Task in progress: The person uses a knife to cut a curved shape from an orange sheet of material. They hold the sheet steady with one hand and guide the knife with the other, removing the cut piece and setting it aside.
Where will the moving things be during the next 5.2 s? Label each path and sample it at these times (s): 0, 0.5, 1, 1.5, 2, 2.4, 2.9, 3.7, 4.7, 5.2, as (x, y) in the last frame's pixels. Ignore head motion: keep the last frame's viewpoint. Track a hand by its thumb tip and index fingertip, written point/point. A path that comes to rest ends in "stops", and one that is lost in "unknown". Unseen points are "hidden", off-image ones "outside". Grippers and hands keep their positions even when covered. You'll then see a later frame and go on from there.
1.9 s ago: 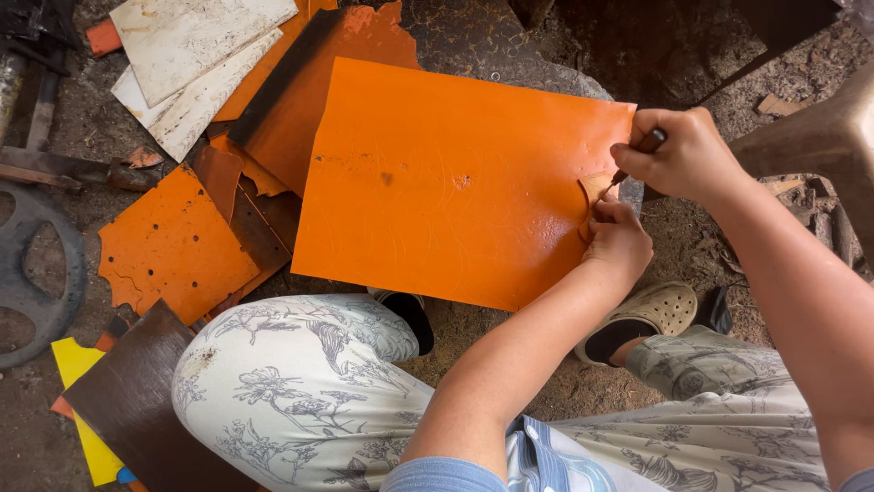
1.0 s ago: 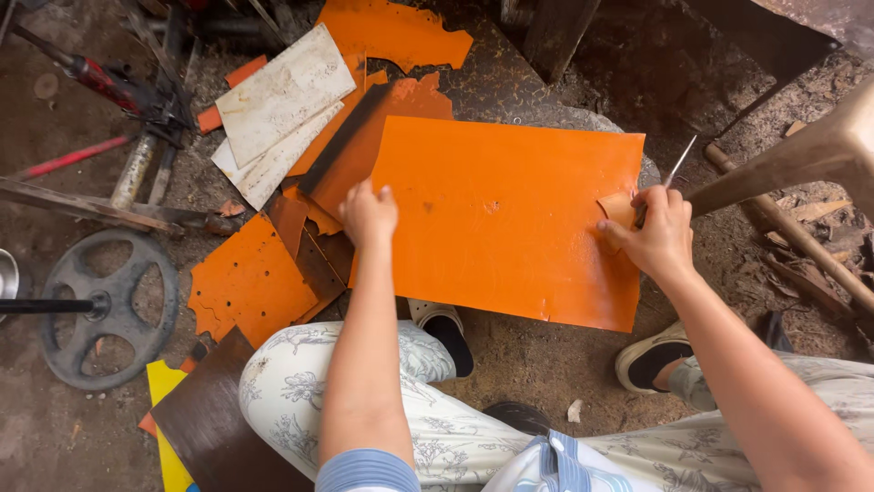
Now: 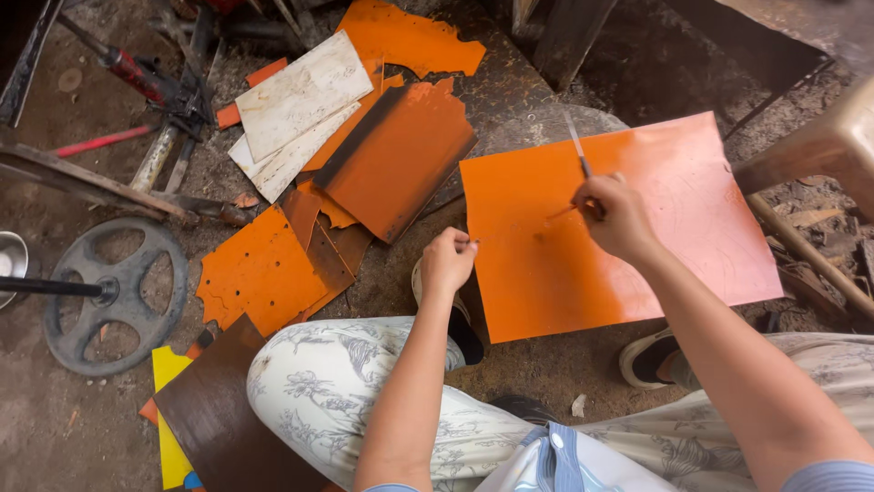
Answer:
small curved orange template piece: (561, 215) (480, 179) (483, 190) (480, 188) (491, 173) (479, 186) (459, 181) (487, 185) stops
thin knife with dark handle: (583, 164) (521, 148) (597, 171) stops
left hand: (471, 245)/(461, 238) (465, 199)/(461, 183) (472, 209)/(469, 196) (487, 203)/(457, 188) (475, 176)/(476, 168) (464, 173)/(455, 157) (457, 167)/(444, 158) (455, 187)/(462, 181) (485, 206)/(473, 207) (486, 205)/(478, 211)
right hand: (586, 205)/(581, 204) (534, 186)/(516, 171) (593, 206)/(589, 200) (587, 210)/(584, 207) stops

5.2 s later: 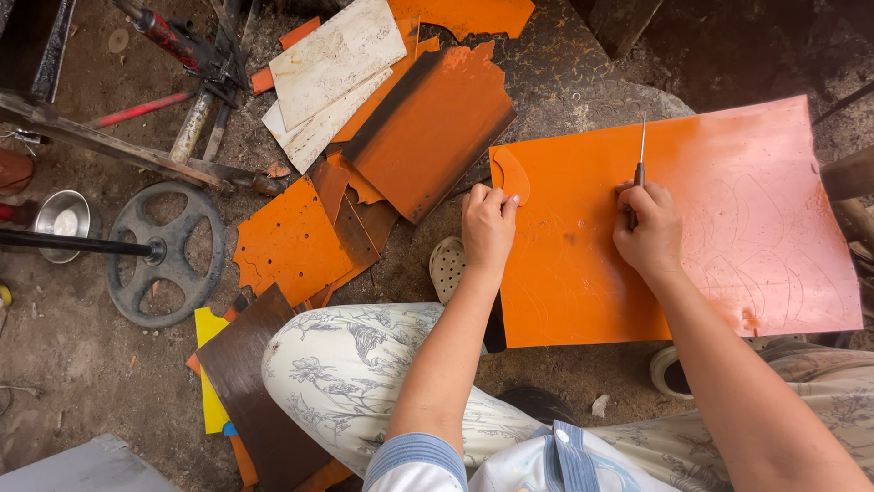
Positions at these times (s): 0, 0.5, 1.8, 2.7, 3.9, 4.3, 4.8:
thin knife with dark handle: (640, 169) (641, 171) (608, 146) (540, 139) (559, 225) (538, 215) (583, 209)
left hand: (516, 198)/(506, 204) (515, 196)/(506, 204) (516, 177)/(503, 173) stops
right hand: (629, 209)/(624, 205) (629, 210)/(623, 205) (605, 161)/(611, 146) (542, 124)/(556, 140) (563, 215)/(573, 238) (533, 202)/(547, 225) (590, 193)/(600, 213)

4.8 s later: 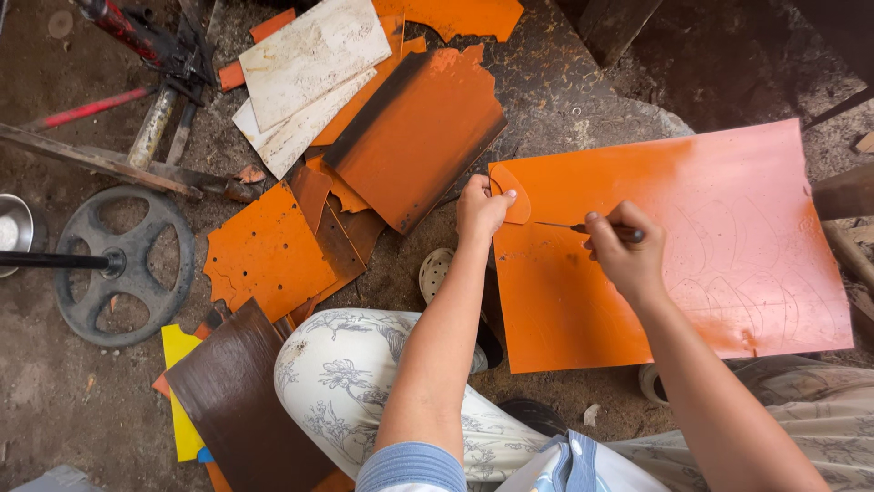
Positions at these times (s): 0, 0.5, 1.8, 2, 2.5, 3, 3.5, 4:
thin knife with dark handle: (587, 230) (658, 183) (538, 183) (539, 183) (537, 182) (578, 166) (538, 164) (526, 159)
left hand: (513, 194)/(495, 191) (499, 185)/(482, 170) (501, 211)/(489, 194) (500, 210)/(489, 193) (504, 209)/(503, 186) (550, 226)/(523, 205) (589, 236)/(539, 201) (585, 237)/(540, 203)
right hand: (595, 214)/(605, 235) (677, 169)/(680, 182) (529, 212)/(532, 204) (528, 211)/(532, 203) (530, 213)/(531, 201) (563, 173)/(558, 163) (525, 158)/(534, 168) (514, 160)/(527, 159)

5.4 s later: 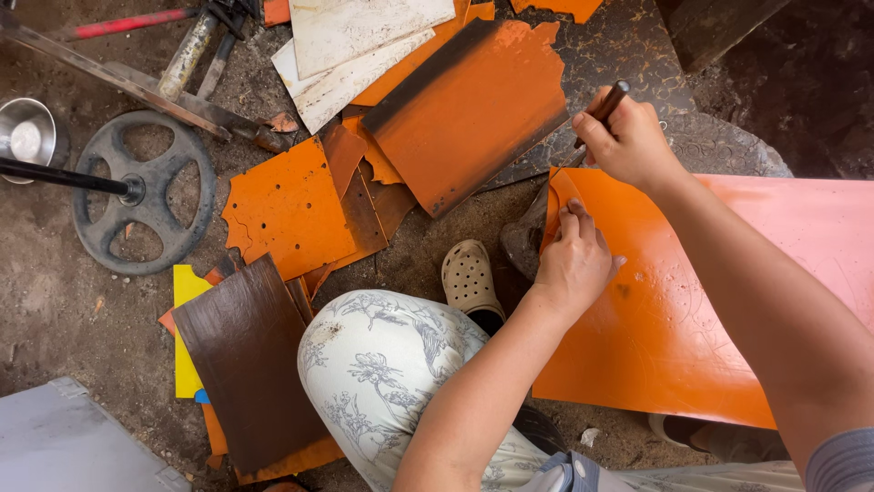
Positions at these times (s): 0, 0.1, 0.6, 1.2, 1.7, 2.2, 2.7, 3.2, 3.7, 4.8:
small curved orange template piece: (565, 193) (565, 191) (564, 191) (565, 192) (571, 219) stops
thin knife with dark handle: (591, 126) (587, 128) (590, 122) (610, 108) (640, 174) (655, 182) (673, 191) (692, 201) (692, 201) (757, 162)
black cloth face mask: hidden hidden hidden hidden hidden hidden outside outside (626, 238) (630, 216)
left hand: (616, 260)/(583, 220) (617, 260)/(583, 219) (616, 261)/(580, 219) (616, 260)/(581, 220) (515, 154)/(512, 141) (674, 206)/(667, 135) outside/(2, 230) outside (601, 210)/(607, 207) (619, 161)/(606, 149)
right hand: (578, 119)/(591, 127) (572, 124)/(586, 130) (575, 118)/(588, 125) (590, 112)/(602, 111) (647, 210)/(627, 182) (763, 147)/(709, 112) (563, 179)/(592, 110) (513, 209)/(517, 151) (652, 273)/(658, 177) (752, 163)/(761, 155)

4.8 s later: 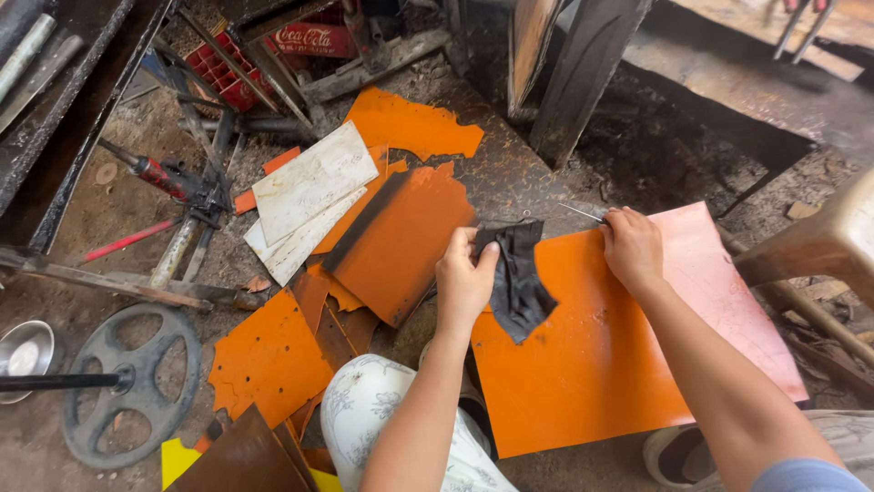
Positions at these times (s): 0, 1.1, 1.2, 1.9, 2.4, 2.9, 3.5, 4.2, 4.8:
thin knife with dark handle: (601, 220) (565, 309) (565, 309) (562, 293) (545, 325) (548, 319) (534, 343) stops
black cloth face mask: (515, 279) (539, 259) (538, 253) (518, 244) (527, 260) (511, 230) (536, 250) (561, 269) (572, 286)
left hand: (493, 245)/(482, 239) (508, 264)/(507, 256) (497, 265)/(497, 248) (499, 240)/(498, 224) (503, 269)/(509, 253) (487, 254)/(482, 250) (503, 270)/(494, 271) (540, 252)/(520, 262) (513, 252)/(517, 262)
right hand: (599, 221)/(603, 215) (573, 239)/(566, 233) (580, 231)/(569, 226) (565, 305)/(574, 295) (572, 257)/(563, 250) (544, 324)/(559, 306) (576, 269)/(585, 265) (583, 251)/(579, 249) (659, 256)/(648, 268)

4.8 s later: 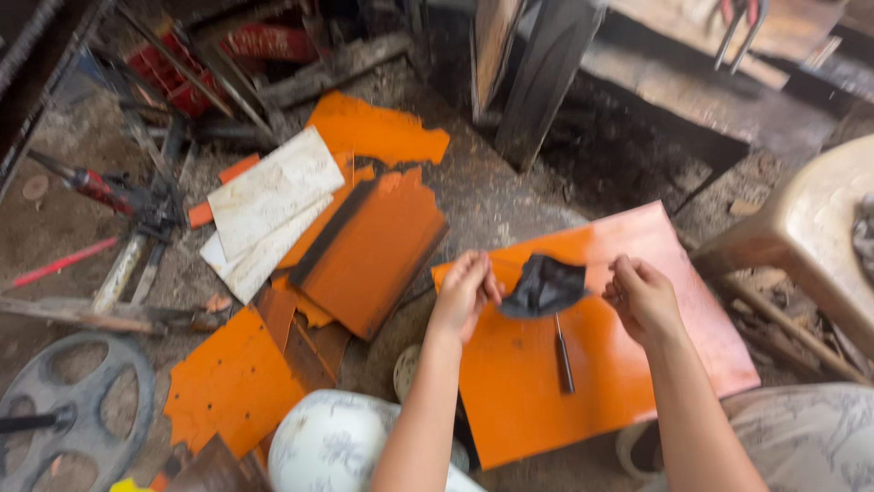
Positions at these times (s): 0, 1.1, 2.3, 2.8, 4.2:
large glossy orange sheet: (587, 331) (587, 331) (587, 331) (587, 331) (613, 322)
left hand: (485, 256)/(490, 267) (531, 354)/(539, 346) (584, 399)/(584, 357) (683, 386)/(701, 339) (631, 272)/(641, 250)
right hand: (622, 255)/(612, 266) (669, 351)/(640, 348) (760, 364)/(723, 369) outside/(844, 395) (674, 339)/(677, 342)

